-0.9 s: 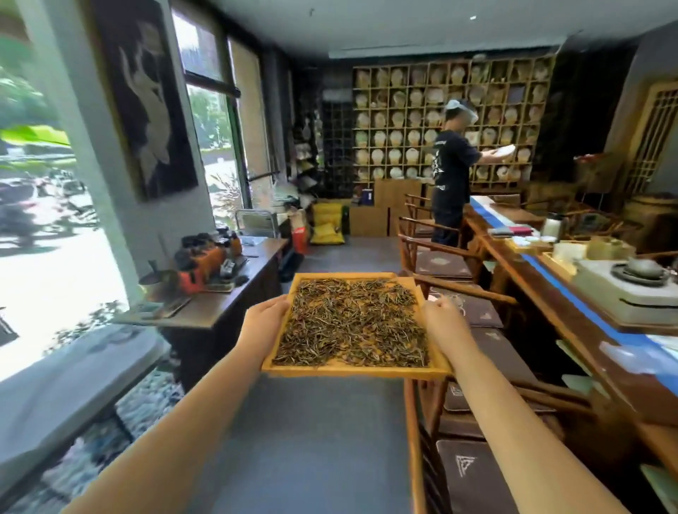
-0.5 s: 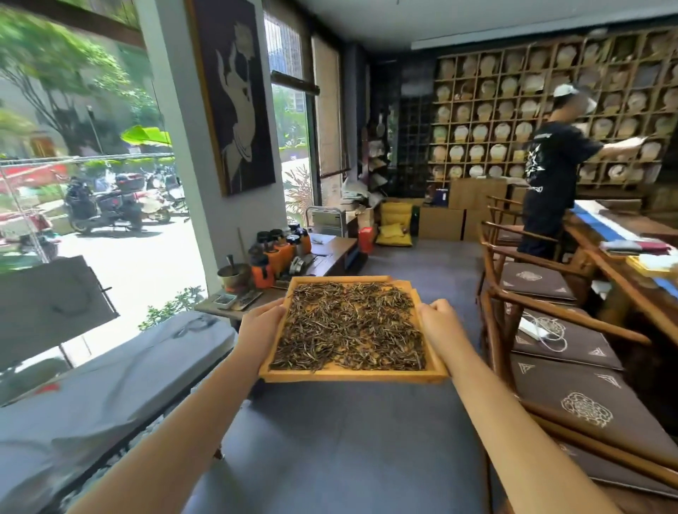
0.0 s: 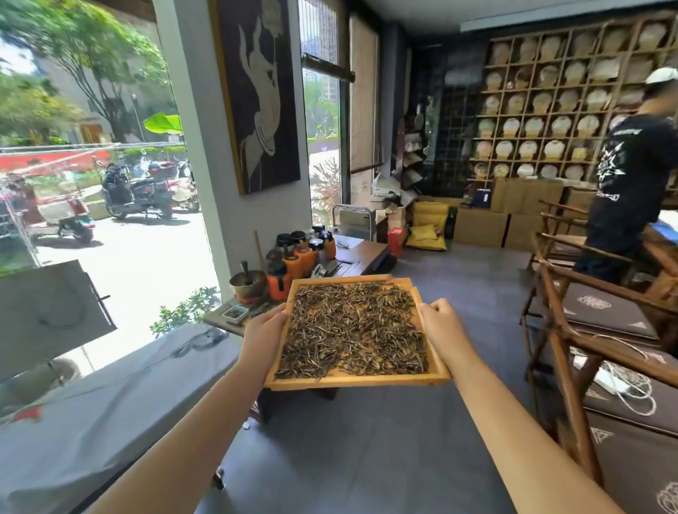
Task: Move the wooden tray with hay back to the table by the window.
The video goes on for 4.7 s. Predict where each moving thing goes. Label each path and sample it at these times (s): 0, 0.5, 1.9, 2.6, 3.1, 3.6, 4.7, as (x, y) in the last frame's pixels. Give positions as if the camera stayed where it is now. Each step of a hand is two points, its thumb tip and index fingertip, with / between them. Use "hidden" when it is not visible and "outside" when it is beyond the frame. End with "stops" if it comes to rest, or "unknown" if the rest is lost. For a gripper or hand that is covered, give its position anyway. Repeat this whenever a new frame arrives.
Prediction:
wooden tray of dried tea leaves: (354, 331) (324, 256) (284, 247) (288, 299) (290, 317) (289, 323) (289, 323)
left hand: (287, 314)/(296, 299) (282, 246)/(287, 241) (258, 253)/(254, 253) (266, 310)/(262, 309) (270, 331)/(268, 329) (269, 336)/(264, 339) (265, 330)/(257, 334)
right hand: (421, 306)/(422, 314) (367, 240)/(366, 248) (296, 232)/(297, 236) (296, 284)/(298, 286) (298, 302)/(298, 304) (298, 307)/(298, 309) (292, 302)/(289, 300)

